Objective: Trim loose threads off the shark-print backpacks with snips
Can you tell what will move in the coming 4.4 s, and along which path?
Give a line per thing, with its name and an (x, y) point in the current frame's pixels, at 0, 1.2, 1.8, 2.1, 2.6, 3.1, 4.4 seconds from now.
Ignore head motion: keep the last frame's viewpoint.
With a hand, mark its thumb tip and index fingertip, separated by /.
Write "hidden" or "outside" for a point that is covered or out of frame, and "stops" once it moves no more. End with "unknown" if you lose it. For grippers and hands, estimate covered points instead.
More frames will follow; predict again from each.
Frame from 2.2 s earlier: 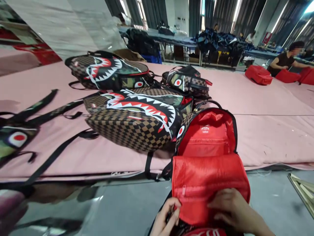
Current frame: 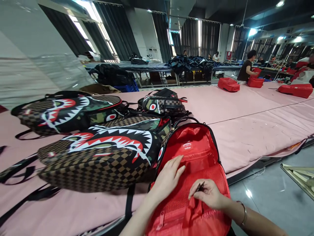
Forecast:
shark-print backpack with red lining: (190, 182) (186, 180) (187, 183) (184, 187) stops
black thread snips: (200, 188) (218, 170) (212, 161) (210, 156) (216, 158) (212, 158) (209, 159)
left hand: (185, 174)/(188, 167) (184, 190)/(185, 190) (192, 159)/(191, 155) (191, 165)/(187, 156) (191, 165)/(189, 157) (191, 165)/(192, 160) (192, 166)/(191, 159)
right hand: (194, 196)/(192, 199) (223, 166)/(210, 160) (217, 166)/(210, 163) (208, 155)/(204, 149) (218, 163)/(215, 156) (214, 162)/(217, 160) (213, 163)/(217, 160)

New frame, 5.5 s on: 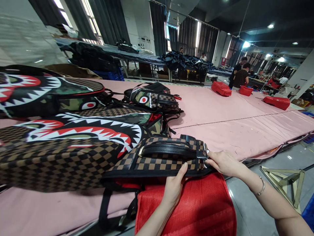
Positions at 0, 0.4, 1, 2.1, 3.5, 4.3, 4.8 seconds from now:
shark-print backpack with red lining: (176, 186) (175, 186) (177, 186) (184, 189) (168, 193) (174, 192) (198, 166)
black thread snips: (203, 158) (203, 167) (202, 167) (202, 171) (201, 176) (183, 194) (180, 195)
left hand: (187, 164)/(185, 157) (186, 163)/(185, 158) (187, 163)/(185, 159) (187, 164)/(187, 161) (132, 190)/(138, 184) (133, 190)/(136, 197) (195, 156)/(192, 159)
right hand: (207, 160)/(210, 160) (207, 170)/(210, 169) (205, 171)/(209, 168) (201, 175)/(198, 170) (200, 176)/(194, 173) (192, 188)/(187, 187) unknown

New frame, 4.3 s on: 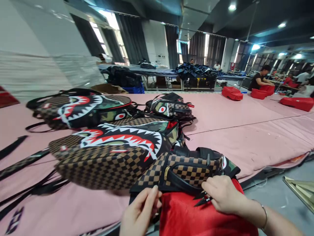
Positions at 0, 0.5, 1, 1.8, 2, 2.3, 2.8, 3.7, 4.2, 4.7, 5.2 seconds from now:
shark-print backpack with red lining: (194, 195) (216, 171) (195, 180) (195, 200) (195, 202) (196, 206) (197, 206) (199, 205) stops
black thread snips: (202, 199) (200, 199) (197, 199) (205, 208) (200, 201) (205, 226) (210, 227) (219, 198) (211, 190) (204, 190) (202, 190)
left hand: (160, 189)/(162, 197) (212, 161)/(209, 163) (169, 161)/(162, 171) (174, 186)/(181, 186) (175, 199)/(180, 198) (175, 209)/(178, 212) (184, 212)/(188, 210) (189, 194)/(190, 202) (189, 193)/(190, 201) (184, 194)/(190, 200) (186, 195)/(192, 198)

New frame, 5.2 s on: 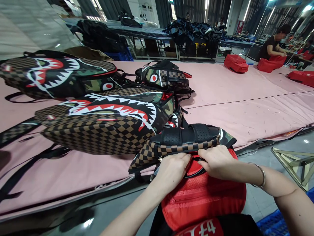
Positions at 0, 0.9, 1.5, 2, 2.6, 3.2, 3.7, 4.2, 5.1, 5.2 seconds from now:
shark-print backpack with red lining: (194, 169) (195, 170) (195, 169) (202, 163) (193, 150) (194, 143) (194, 139) (200, 142) (205, 157) (205, 157)
black thread snips: (197, 157) (203, 180) (203, 180) (217, 152) (230, 135) (237, 143) hidden hidden (221, 142) (221, 142)
left hand: (181, 161)/(187, 163) (177, 178)/(185, 174) (195, 158)/(193, 160) (188, 153)/(200, 143) (157, 164)/(165, 153) unknown
right hand: (200, 161)/(203, 159) (212, 173)/(202, 171) (213, 169)/(205, 170) (218, 151)/(212, 139) (230, 136)/(225, 137) (232, 146)/(228, 145) (234, 152)/(231, 153) (236, 157)/(235, 160) (222, 138)/(217, 138) (222, 139)/(217, 140)

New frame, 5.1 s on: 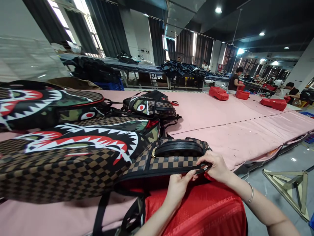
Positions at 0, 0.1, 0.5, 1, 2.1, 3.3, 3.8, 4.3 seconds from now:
shark-print backpack with red lining: (185, 189) (186, 189) (186, 188) (184, 187) (184, 189) (182, 192) (179, 155) (182, 168)
black thread snips: (202, 170) (202, 170) (214, 159) (213, 166) (209, 167) (211, 162) (226, 157) (216, 155)
left hand: (196, 171)/(196, 172) (196, 172)/(196, 174) (195, 171)/(194, 174) (194, 170)/(196, 170) (195, 171)/(195, 169) (195, 184)/(201, 186) unknown
right hand: (203, 165)/(198, 166) (204, 166)/(198, 168) (205, 162)/(207, 165) (212, 167)/(211, 164) (211, 168)/(210, 168) (209, 165)/(205, 159) (219, 157)/(214, 160) (211, 156)/(212, 160)

